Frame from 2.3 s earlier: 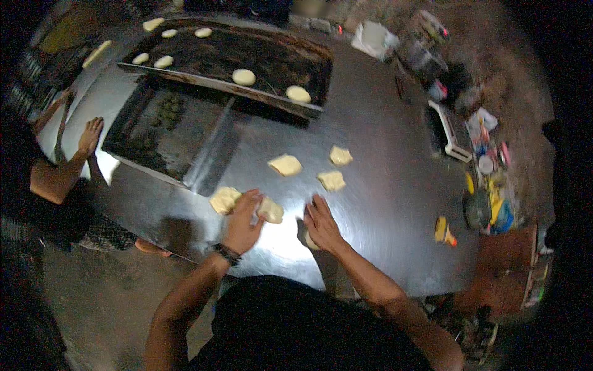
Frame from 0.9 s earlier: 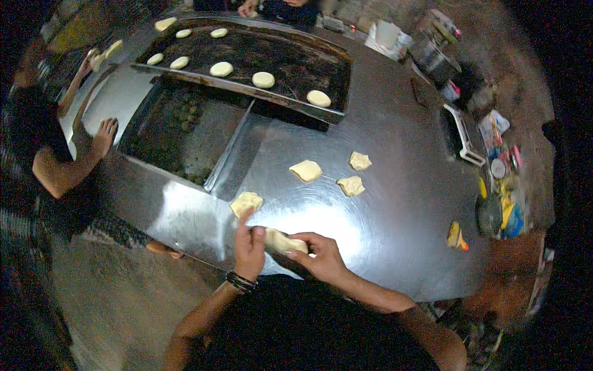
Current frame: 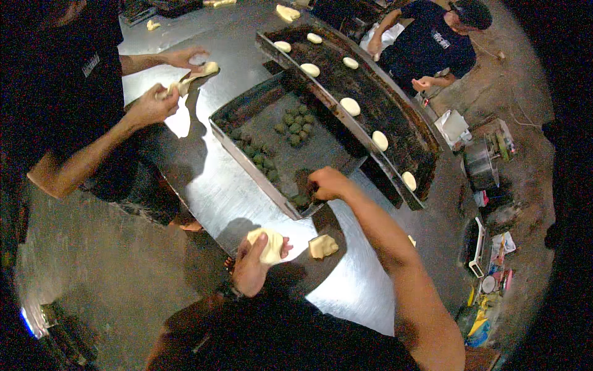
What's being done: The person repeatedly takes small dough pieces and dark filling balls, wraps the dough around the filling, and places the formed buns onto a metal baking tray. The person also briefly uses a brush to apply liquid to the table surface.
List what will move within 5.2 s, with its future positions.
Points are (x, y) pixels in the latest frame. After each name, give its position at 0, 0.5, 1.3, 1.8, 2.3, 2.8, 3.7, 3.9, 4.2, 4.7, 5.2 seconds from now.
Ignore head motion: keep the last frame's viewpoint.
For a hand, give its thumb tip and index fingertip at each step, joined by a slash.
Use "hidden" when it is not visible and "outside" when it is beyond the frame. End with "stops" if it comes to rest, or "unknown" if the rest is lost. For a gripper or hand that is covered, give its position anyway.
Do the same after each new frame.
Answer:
pale dough piece: (267, 245) (320, 279) (338, 294) (342, 288) (344, 290) (362, 275) (423, 151) stops
pale dough piece: (322, 247) (322, 247) (322, 247) (322, 247) (322, 247) (315, 268) (341, 262) (322, 268) (326, 279) (286, 221) (322, 254)
dark filling ball: (312, 186) (325, 280) hidden hidden hidden hidden hidden hidden hidden hidden hidden
left hand: (264, 235)/(279, 235) (329, 285)/(332, 268) (340, 291)/(340, 287) (344, 292)/(349, 285) (298, 256)/(298, 252) (316, 274)/(312, 263) (332, 233)/(330, 222) (305, 260)/(301, 241) (330, 286)/(326, 278) (269, 211)/(287, 210) (326, 258)/(325, 247)
right hand: (313, 195)/(311, 183) (333, 277)/(333, 271) (343, 304)/(345, 295) (348, 296)/(352, 291) (332, 268)/(338, 252) (372, 278)/(368, 262) (335, 268)/(340, 247) (317, 300)/(317, 282) (326, 219)/(323, 211) (309, 223)/(314, 207) (329, 276)/(332, 266)

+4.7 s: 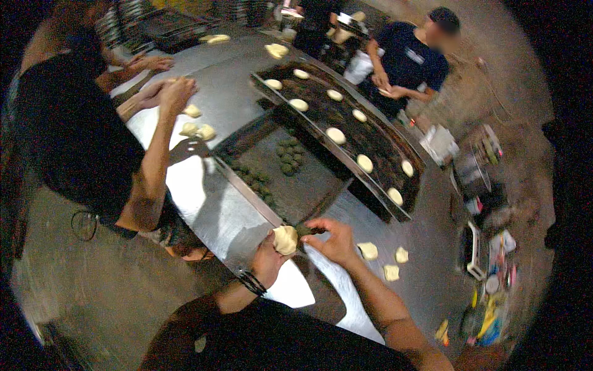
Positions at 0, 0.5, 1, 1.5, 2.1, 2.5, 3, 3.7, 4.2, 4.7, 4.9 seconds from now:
pale dough piece: (284, 239) (319, 267) (331, 296) (332, 296) (324, 297) (319, 298) (423, 146) (387, 166) stops
pale dough piece: (368, 250) (368, 250) (368, 250) (368, 250) (368, 250) (368, 250) (368, 250) (327, 277) (313, 278) (263, 239) (285, 236)
dark filling ball: hidden hidden hidden hidden hidden hidden hidden hidden hidden (302, 174) (296, 227)
left hand: (269, 231)/(285, 230) (323, 270)/(322, 262) (336, 298)/(333, 285) (329, 297)/(332, 289) (274, 272)/(276, 269) (283, 268)/(281, 268) (305, 271)/(304, 269) (319, 263)/(320, 272) (310, 284)/(308, 272) (254, 236)/(266, 233) (275, 231)/(286, 229)
right hand: (305, 239)/(309, 225) (327, 286)/(329, 277) (337, 300)/(337, 292) (335, 296)/(337, 291) (327, 267)/(333, 250) (326, 300)/(327, 289) (424, 161)/(426, 158) (324, 280)/(329, 273) (316, 256)/(316, 255) (292, 178)/(298, 170) (297, 233)/(302, 224)

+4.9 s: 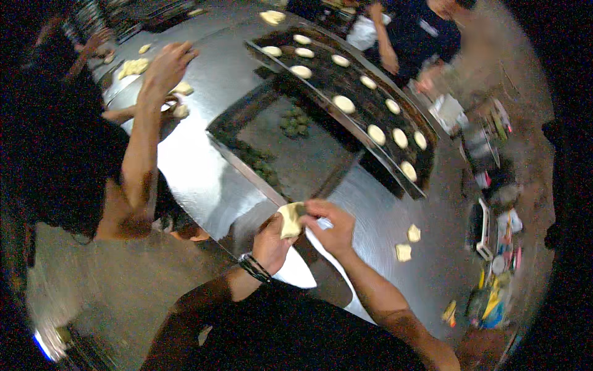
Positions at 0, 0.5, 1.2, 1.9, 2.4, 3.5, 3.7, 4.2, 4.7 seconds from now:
pale dough piece: (290, 220) (322, 254) (341, 281) (339, 266) hidden (371, 104) stops
pale dough piece: (413, 234) (413, 234) (413, 234) (413, 234) (413, 234) (413, 234) (409, 230) (396, 220) (337, 261)
left hand: (278, 216)/(291, 212) (327, 256)/(325, 245) (341, 281)/(342, 272) (335, 272)/(339, 264) (293, 261)/(292, 259) (299, 260)/(297, 256) (297, 255)/(296, 253) (327, 249)/(324, 247) (320, 254)/(323, 247)
right hand: (303, 217)/(308, 207) (331, 273)/(332, 265) (345, 290)/(350, 279) (344, 276)/(346, 268) (324, 244)/(332, 225) (400, 143)/(395, 138) (418, 208)/(423, 205) (392, 229)/(399, 226) (343, 276)/(344, 265)

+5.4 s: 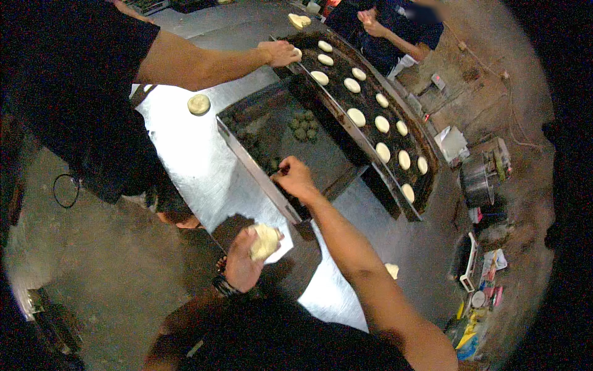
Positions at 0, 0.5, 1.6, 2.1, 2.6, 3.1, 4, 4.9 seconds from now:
pale dough piece: (263, 242) (323, 288) (327, 292) stops
dark filling ball: (282, 171) (317, 283) hidden hidden hidden hidden hidden hidden
bunch of dark filling balls: hidden hidden hidden (373, 108) (373, 108) (373, 108) (362, 115) (372, 144)
left hand: (256, 236)/(270, 234) (317, 278)/(322, 270) (320, 291)/(323, 289) (322, 287)/(325, 284) (271, 247)/(272, 242) (248, 146)/(250, 139) (260, 151)/(257, 144) (260, 153)/(258, 145)
right hand: (273, 178)/(283, 168) (330, 287)/(330, 280) (321, 295)/(325, 284) (328, 294)/(331, 290) (310, 268)/(321, 249) (360, 167)/(362, 163) (359, 94)/(366, 96) (375, 126)/(384, 127)

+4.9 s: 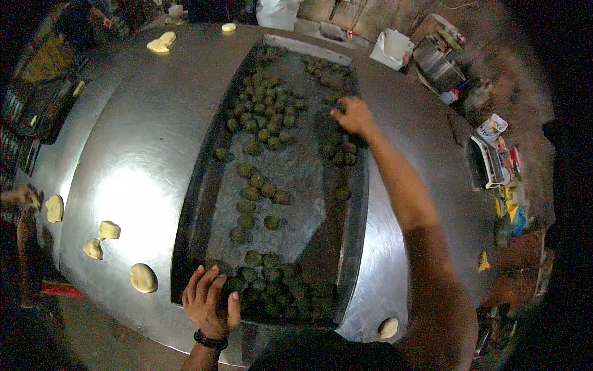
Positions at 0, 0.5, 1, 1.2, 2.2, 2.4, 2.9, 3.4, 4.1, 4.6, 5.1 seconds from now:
pale dough piece: (432, 261) (432, 261) (432, 261) (432, 261) (432, 261) (432, 261) (436, 260) (390, 331) (306, 349) (299, 339) (353, 344)
dark filling ball: hidden hidden hidden hidden hidden hidden hidden hidden hidden (314, 284) (352, 342)
bunch of dark filling balls: (339, 141) (307, 188) (292, 282) stops
left hand: (234, 292)/(223, 280) (235, 291)/(226, 278) (236, 286)/(224, 274) (233, 289)/(216, 272) (226, 288)/(214, 271) (225, 284)/(212, 268) (272, 339)/(268, 328) (397, 338)/(388, 333) (288, 346)/(302, 333) (284, 337)/(295, 326) (349, 347)/(343, 333)
right hand: (329, 113)/(338, 103) (303, 192)/(314, 173) (235, 200)/(237, 176) (235, 235)/(228, 219) (322, 165)/(326, 160) (297, 244)/(293, 225) (414, 242)/(417, 231) (394, 318)/(386, 304) (315, 334)/(306, 327) (314, 293)/(317, 277) (359, 342)/(353, 335)

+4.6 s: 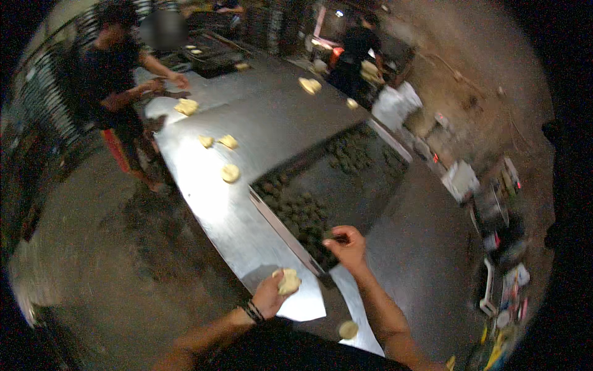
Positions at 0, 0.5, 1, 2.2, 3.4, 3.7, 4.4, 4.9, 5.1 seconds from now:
pale dough piece: (288, 281) (318, 317) (306, 318) (290, 309) (328, 304) (414, 275) (372, 297) stops
small dough piece: (227, 141) (227, 141) (227, 141) (227, 141) (225, 151) (234, 163) (314, 341) (336, 315) (310, 278)
small dough piece: (206, 141) (206, 141) (206, 141) (206, 141) (216, 155) (216, 168) (405, 318) (393, 320) (393, 320)
dark filling ball: (329, 237) (318, 316) hidden hidden hidden hidden hidden hidden hidden
left hand: (279, 272)/(290, 273) (316, 313)/(317, 303) (303, 302)/(315, 306) (273, 306)/(270, 296) (224, 149)/(223, 142) (229, 162)/(227, 156) (311, 313)/(314, 325) (323, 280)/(332, 297) (299, 270)/(313, 278)
right hand: (325, 244)/(333, 234) (323, 319)/(323, 311) (314, 323)/(311, 317) (276, 288)/(275, 272) (327, 300)/(326, 298) (404, 287)/(416, 276) (397, 327)/(403, 320) (335, 317)/(336, 307) (316, 310)/(314, 297)

